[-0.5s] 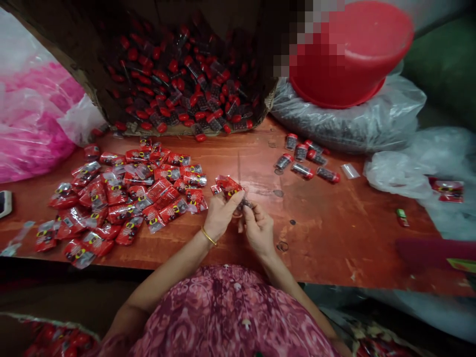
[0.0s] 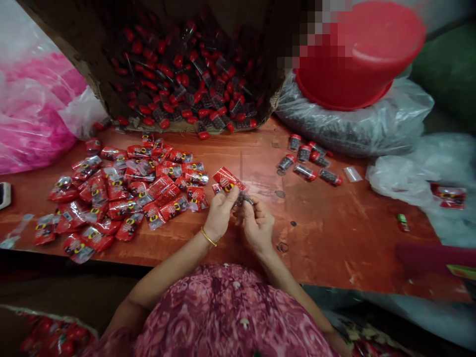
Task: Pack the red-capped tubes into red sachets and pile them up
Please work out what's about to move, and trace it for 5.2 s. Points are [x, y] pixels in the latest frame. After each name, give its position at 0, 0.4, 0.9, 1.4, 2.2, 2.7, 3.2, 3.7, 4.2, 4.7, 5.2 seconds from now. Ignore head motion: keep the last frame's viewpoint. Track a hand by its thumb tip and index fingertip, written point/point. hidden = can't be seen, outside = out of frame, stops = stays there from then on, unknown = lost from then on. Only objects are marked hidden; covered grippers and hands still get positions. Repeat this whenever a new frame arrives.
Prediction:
red printed sachet: [228, 182] [253, 195] [259, 206] [260, 209] [257, 207] [257, 213] [89, 167] hidden hidden hidden hidden
red-capped tube: [286, 164] [286, 164] [286, 164] [286, 164] [286, 164] [286, 164] [290, 156] [271, 185] [280, 191] [280, 191] [275, 187]
red printed sachet: hidden hidden hidden hidden hidden hidden hidden [229, 190] [239, 190] [244, 197] [234, 187]
left hand: [237, 187]/[246, 196] [256, 203]/[257, 201] [261, 212]/[262, 200] [262, 215]/[266, 205] [259, 214]/[261, 205] [255, 216]/[259, 210] [111, 174]/[103, 178] [231, 197]/[231, 191] [235, 194]/[239, 186] [249, 196]/[246, 199] [240, 185]/[235, 191]
right hand: [245, 203]/[240, 201] [264, 205]/[259, 202] [267, 209]/[264, 212] [268, 211]/[262, 208] [264, 213]/[259, 217] [258, 216]/[254, 217] [276, 166]/[282, 155] [265, 197]/[265, 188] [250, 195]/[243, 194] [254, 197]/[252, 209] [269, 188]/[271, 189]

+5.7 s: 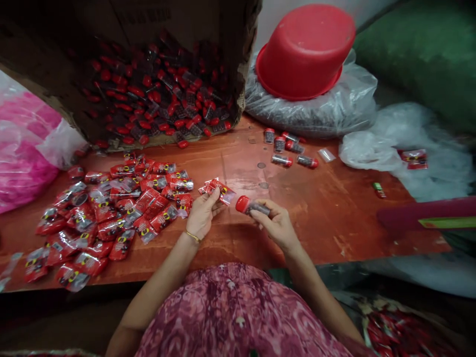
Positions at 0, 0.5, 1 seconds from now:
red-capped tube: [252, 207] [244, 213] [242, 217]
right hand: [251, 211]/[250, 209] [241, 217]/[242, 216] [239, 220]/[241, 219]

